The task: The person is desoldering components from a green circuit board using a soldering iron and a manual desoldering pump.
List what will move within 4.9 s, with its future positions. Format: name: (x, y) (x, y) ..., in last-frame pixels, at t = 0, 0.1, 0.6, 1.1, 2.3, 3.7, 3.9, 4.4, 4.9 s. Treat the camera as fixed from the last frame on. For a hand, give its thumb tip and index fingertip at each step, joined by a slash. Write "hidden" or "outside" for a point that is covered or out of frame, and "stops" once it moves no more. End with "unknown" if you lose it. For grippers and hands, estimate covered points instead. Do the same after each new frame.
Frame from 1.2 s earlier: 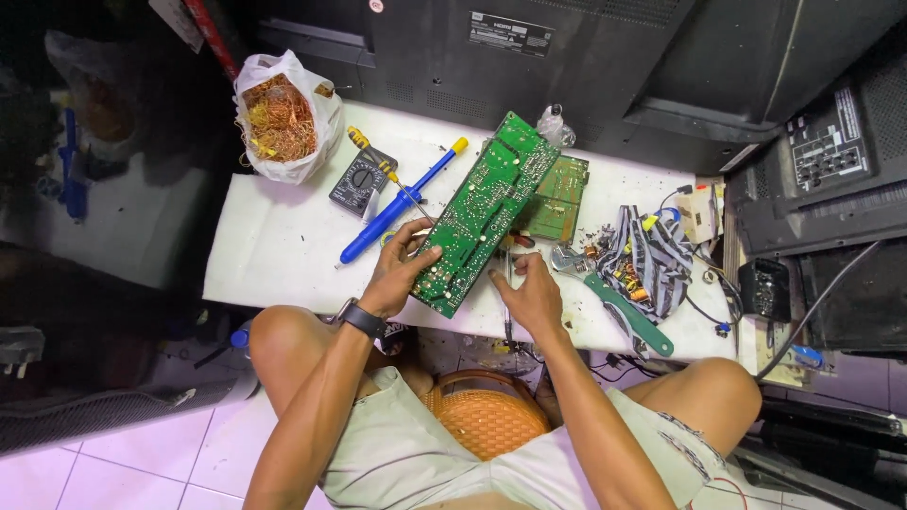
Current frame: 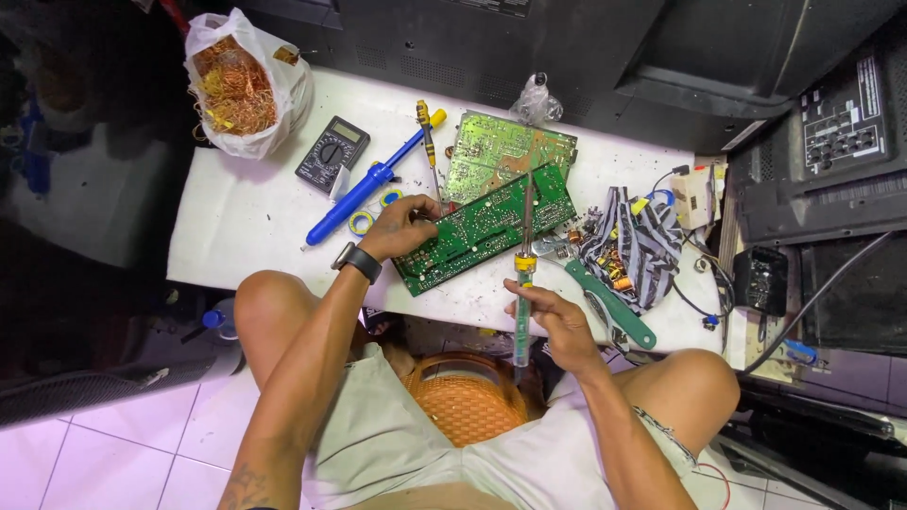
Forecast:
long dark green circuit board: (482, 229) (483, 230) (486, 229) (486, 229) (485, 229) (485, 227) (484, 228) (485, 229) (497, 241)
soldering iron with yellow collar: (526, 265) (526, 264) (501, 285) (499, 283) (497, 288) (508, 279) (510, 276) (505, 280) (506, 297)
yellow and black screwdriver: (429, 149) (431, 148) (431, 149) (430, 149) (431, 148) (436, 148) (435, 150) (440, 150) (469, 158)
left hand: (437, 231)/(441, 220) (442, 224)/(443, 219) (450, 215)/(447, 195) (451, 214)/(448, 195) (439, 204)/(445, 179) (439, 205)/(449, 188) (442, 206)/(451, 187) (439, 206)/(449, 191) (456, 211)/(469, 191)
right hand: (533, 316)/(516, 291) (522, 312)/(513, 286) (512, 306)/(518, 289) (511, 300)/(513, 290) (504, 309)/(506, 295) (514, 292)/(516, 281) (520, 287)/(520, 276) (509, 298)/(512, 287) (513, 320)/(515, 308)

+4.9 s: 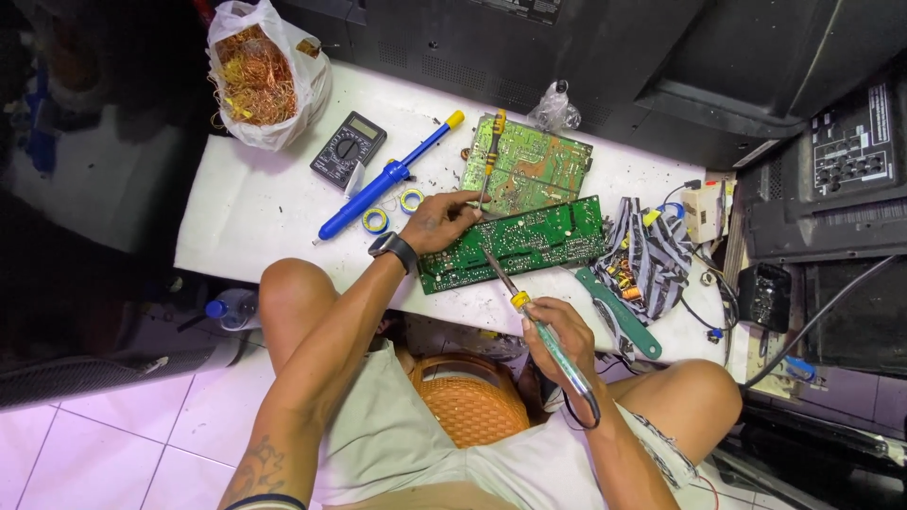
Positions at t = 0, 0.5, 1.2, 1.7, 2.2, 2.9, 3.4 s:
soldering iron with yellow collar: (520, 300) (524, 293) (522, 294) (590, 279) (557, 293) (571, 281) (549, 285)
blue desoldering pump: (391, 176) (391, 175) (378, 156) (450, 334) (482, 336) (522, 332) (499, 323)
left hand: (475, 212)/(488, 193) (425, 180)/(420, 152) (378, 181)/(363, 152) (441, 345)/(466, 312) (509, 371)/(508, 325) (563, 370)/(568, 327) (555, 378)/(539, 316)
right hand: (526, 323)/(528, 312) (532, 310)/(534, 300) (525, 313)/(528, 301) (615, 298)/(610, 282) (585, 311)/(577, 294) (601, 297)/(590, 282) (577, 300)/(568, 282)

